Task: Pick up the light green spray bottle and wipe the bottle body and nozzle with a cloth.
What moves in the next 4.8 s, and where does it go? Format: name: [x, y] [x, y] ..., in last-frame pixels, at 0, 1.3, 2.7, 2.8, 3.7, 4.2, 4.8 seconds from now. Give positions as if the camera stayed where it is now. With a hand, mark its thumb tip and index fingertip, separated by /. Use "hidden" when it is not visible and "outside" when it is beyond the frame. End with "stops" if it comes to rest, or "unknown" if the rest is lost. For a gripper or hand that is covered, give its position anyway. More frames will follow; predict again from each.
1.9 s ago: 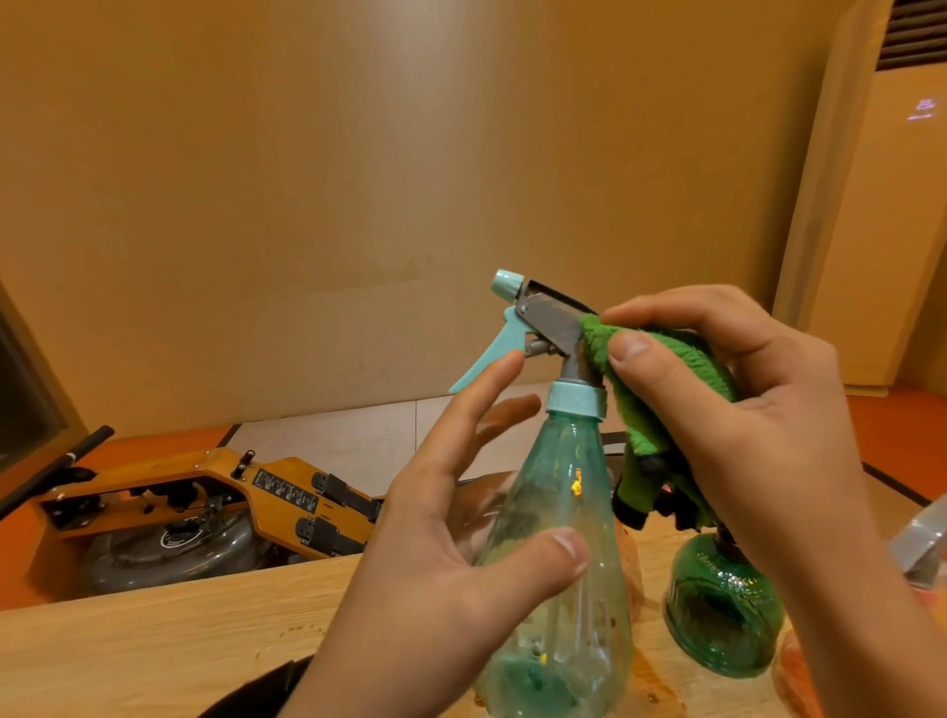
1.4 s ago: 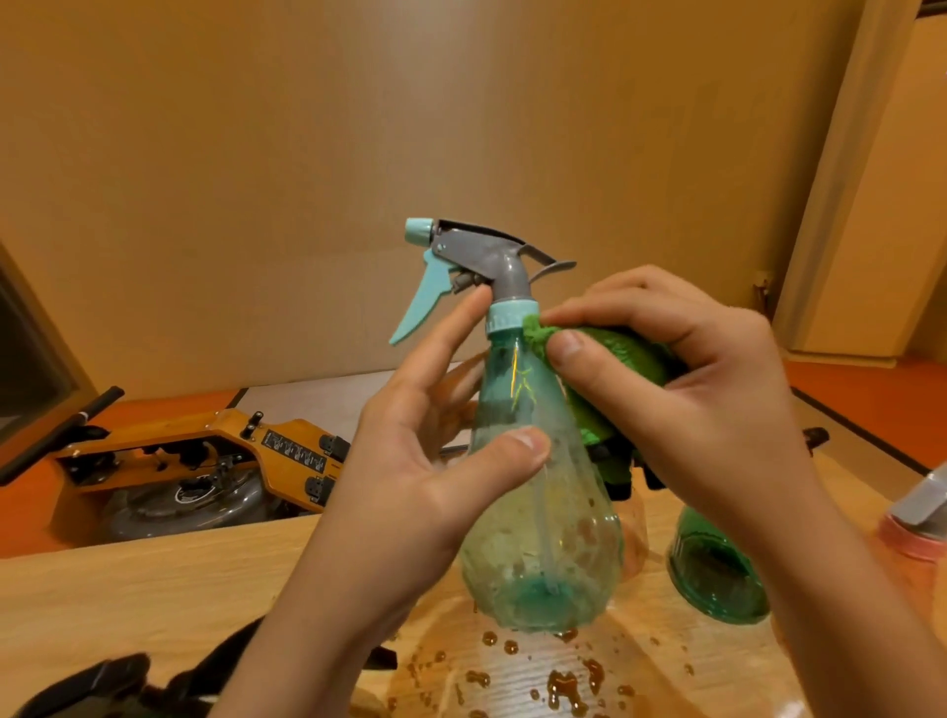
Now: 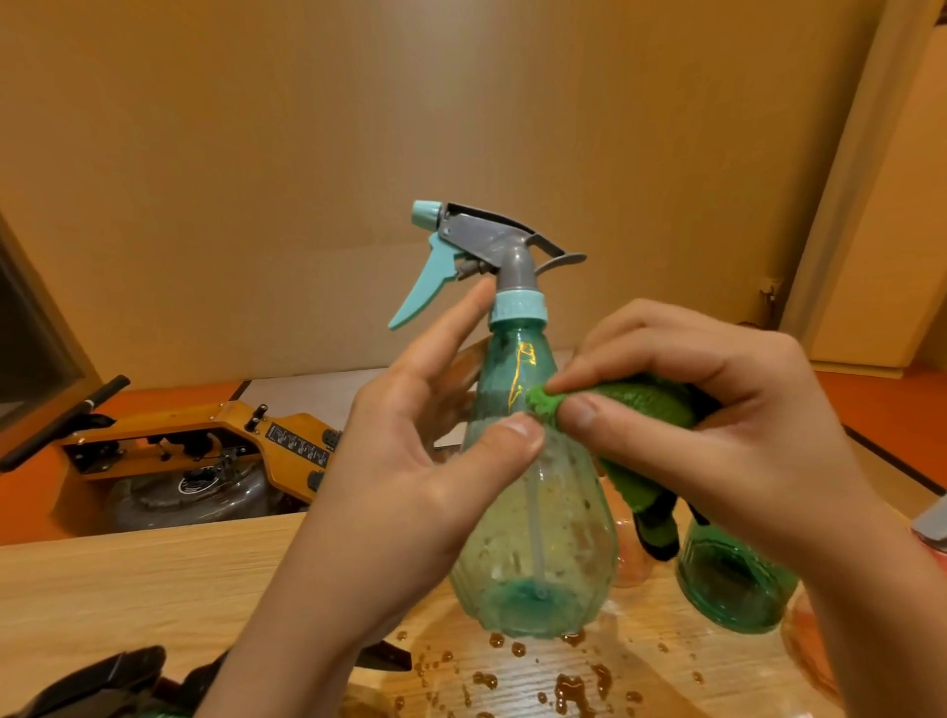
light green spray bottle: [519, 403] [580, 451] [550, 451] [557, 449] [597, 463] [554, 437] [534, 464]
green cloth with black trim: [639, 403] [658, 374] [660, 387] [643, 437] [662, 430] [629, 441] [659, 427]
left hand: [545, 445]/[513, 287] [566, 440]/[530, 287] [555, 441]/[521, 301] [566, 445]/[529, 301] [567, 422]/[541, 293] [569, 462]/[534, 306] [539, 437]/[496, 291]
right hand: [570, 400]/[557, 382] [593, 352]/[584, 337] [588, 391]/[579, 373] [586, 373]/[577, 358] [600, 354]/[590, 342] [575, 381]/[559, 356] [582, 429]/[563, 409]

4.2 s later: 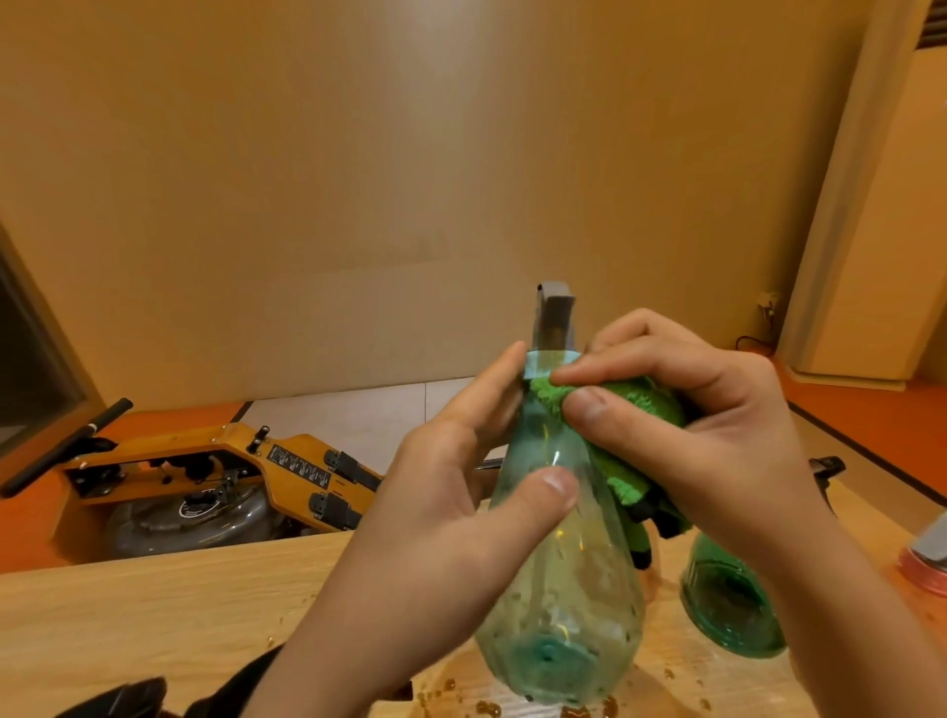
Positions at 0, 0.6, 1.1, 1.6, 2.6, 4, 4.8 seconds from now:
light green spray bottle: [552, 462] [533, 490] [544, 483] [528, 470] [550, 449] [540, 441] [543, 465]
green cloth with black trim: [624, 466] [653, 452] [642, 409] [634, 425] [620, 448] [629, 460] [612, 472]
left hand: [567, 487]/[530, 334] [537, 463]/[493, 319] [543, 455]/[512, 320] [524, 442]/[490, 310] [568, 472]/[529, 302] [531, 470]/[520, 302] [587, 503]/[530, 307]
right hand: [571, 407]/[554, 383] [578, 455]/[560, 435] [563, 399]/[558, 384] [554, 424]/[544, 402] [586, 372]/[567, 353] [593, 371]/[574, 347] [563, 386]/[555, 349]

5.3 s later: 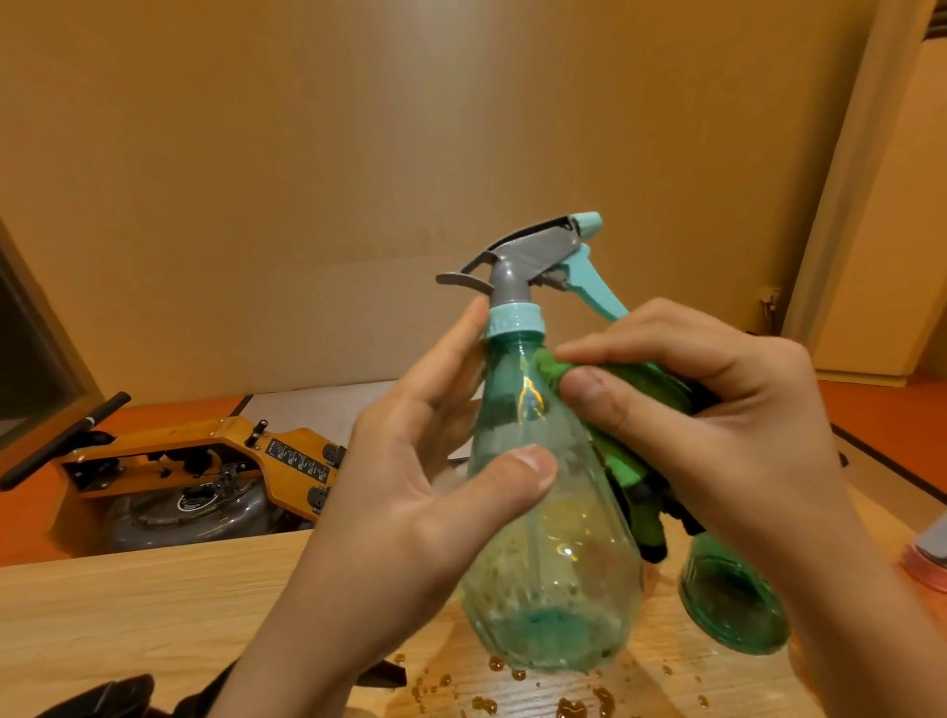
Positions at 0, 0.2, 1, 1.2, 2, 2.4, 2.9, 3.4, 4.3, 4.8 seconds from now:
light green spray bottle: [530, 437] [511, 419] [556, 430] [539, 446] [545, 441] [522, 414] [535, 417] [550, 430] [539, 417] [502, 385]
green cloth with black trim: [624, 462] [610, 468] [634, 440] [603, 457] [595, 452] [603, 448] [611, 444] [618, 445] [629, 437] [623, 452]
left hand: [546, 475]/[498, 303] [521, 455]/[474, 294] [580, 449]/[502, 278] [572, 468]/[489, 279] [587, 454]/[508, 285] [548, 454]/[486, 281] [542, 439]/[473, 273] [586, 471]/[517, 304] [565, 462]/[485, 284] [517, 413]/[443, 253]
right hand: [569, 385]/[564, 361] [558, 399]/[548, 364] [582, 373]/[583, 333] [556, 387]/[552, 349] [552, 380]/[549, 344] [560, 380]/[560, 343] [574, 371]/[566, 340] [569, 381]/[564, 348] [581, 375]/[564, 350] [566, 385]/[557, 361]

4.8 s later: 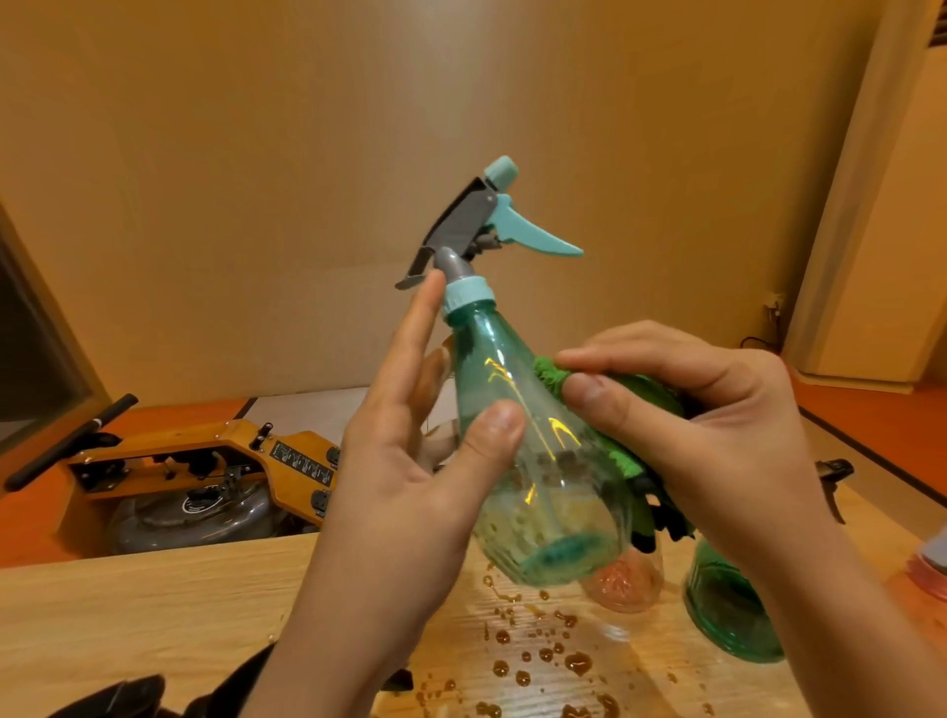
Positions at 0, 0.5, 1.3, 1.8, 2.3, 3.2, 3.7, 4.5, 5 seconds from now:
light green spray bottle: [511, 392] [533, 395] [485, 379] [458, 369] [451, 359] [490, 388] [460, 366] [444, 357] [474, 364]
green cloth with black trim: [629, 459] [651, 434] [633, 462] [672, 412] [656, 423] [621, 474] [614, 477] [591, 481] [627, 451]
left hand: [525, 420]/[453, 264] [562, 435]/[549, 320] [520, 433]/[500, 301] [507, 431]/[480, 294] [476, 407]/[446, 270] [537, 443]/[526, 313] [496, 400]/[470, 277] [485, 388]/[442, 266] [507, 422]/[487, 268]
right hand: [573, 392]/[564, 369] [598, 370]/[590, 348] [578, 397]/[563, 377] [590, 403]/[579, 379] [566, 417]/[560, 391] [561, 396]/[550, 380] [558, 399]/[545, 382] [537, 393]/[532, 381] [583, 360]/[576, 356]

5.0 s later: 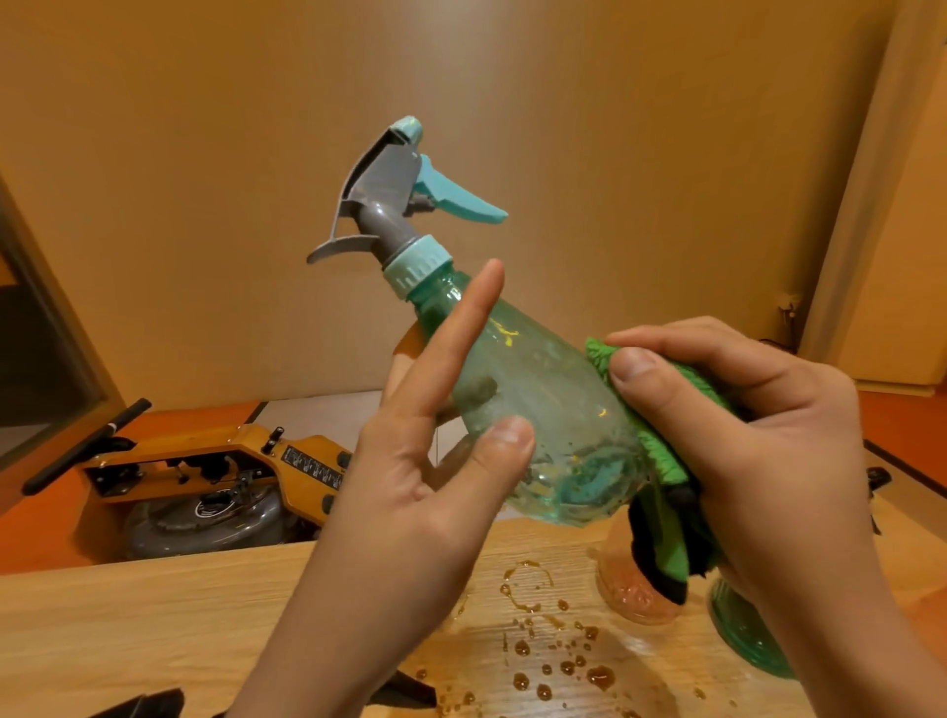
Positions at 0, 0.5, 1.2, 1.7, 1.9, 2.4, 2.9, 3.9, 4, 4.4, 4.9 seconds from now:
light green spray bottle: [506, 370] [475, 367] [468, 364] [482, 370] [471, 361] [457, 350] [457, 348] [483, 351] [484, 350] [495, 354] [476, 355]
green cloth with black trim: [666, 462] [661, 438] [663, 442] [626, 484] [666, 427] [661, 445] [665, 420] [682, 430] [682, 426] [688, 412] [656, 455]
left hand: [540, 431]/[520, 270] [520, 429]/[484, 270] [516, 402]/[477, 269] [535, 420]/[482, 286] [529, 402]/[471, 275] [490, 384]/[452, 265] [494, 376]/[439, 261] [553, 422]/[503, 271] [553, 418]/[502, 270] [541, 417]/[527, 278] [530, 413]/[494, 266]
right hand: [617, 365]/[609, 361] [577, 404]/[567, 391] [573, 422]/[563, 405] [552, 436]/[543, 426] [585, 412]/[575, 395] [568, 426]/[563, 406] [586, 403]/[571, 382] [579, 404]/[573, 391] [585, 404]/[575, 383] [597, 392]/[583, 377] [568, 416]/[557, 401]

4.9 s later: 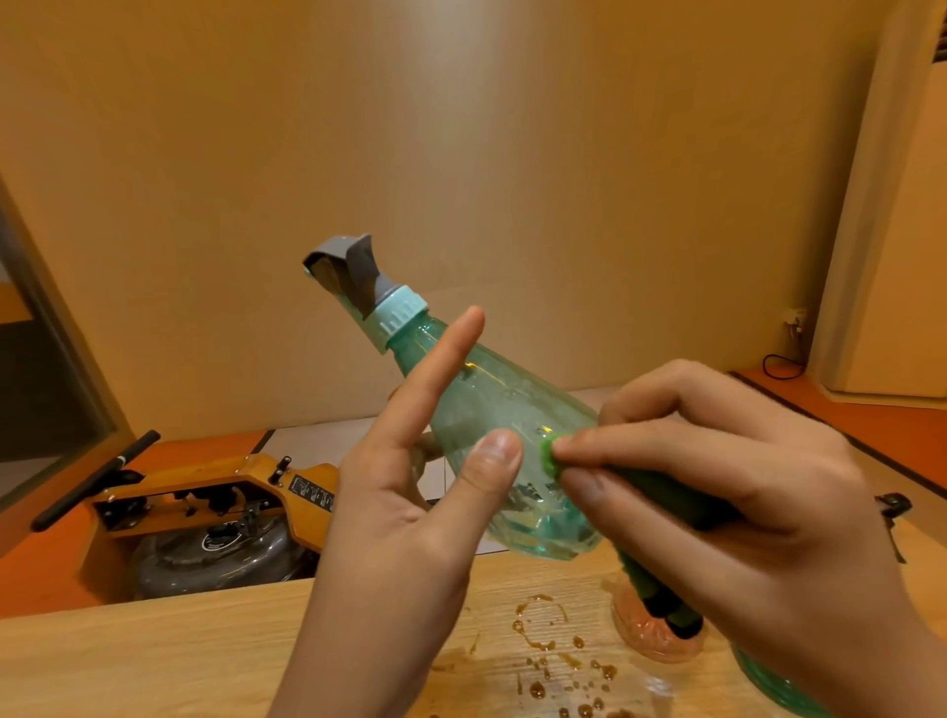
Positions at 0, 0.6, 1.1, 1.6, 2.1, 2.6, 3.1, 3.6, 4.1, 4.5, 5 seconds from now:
light green spray bottle: [481, 400] [490, 399] [486, 402] [486, 398] [498, 396] [519, 395] [484, 390] [467, 386] [466, 387] [491, 398] [478, 394]
green cloth with black trim: [666, 496] [658, 494] [681, 477] [684, 472] [671, 505] [696, 484] [710, 462] [716, 441] [706, 471] [676, 496] [692, 484]
left hand: [537, 457]/[496, 311] [543, 450]/[492, 307] [551, 462]/[494, 312] [557, 444]/[489, 302] [552, 467]/[503, 304] [567, 483]/[533, 326] [536, 475]/[495, 316] [510, 460]/[469, 301] [517, 463]/[465, 298] [546, 474]/[496, 307] [553, 466]/[501, 312]
right hand: [575, 456]/[563, 441] [628, 401]/[609, 394] [587, 455]/[576, 439] [598, 445]/[577, 431] [629, 401]/[615, 382] [655, 391]/[629, 385] [614, 440]/[596, 415] [624, 433]/[614, 408] [609, 443]/[595, 416] [630, 392]/[626, 384] [605, 444]/[588, 421]

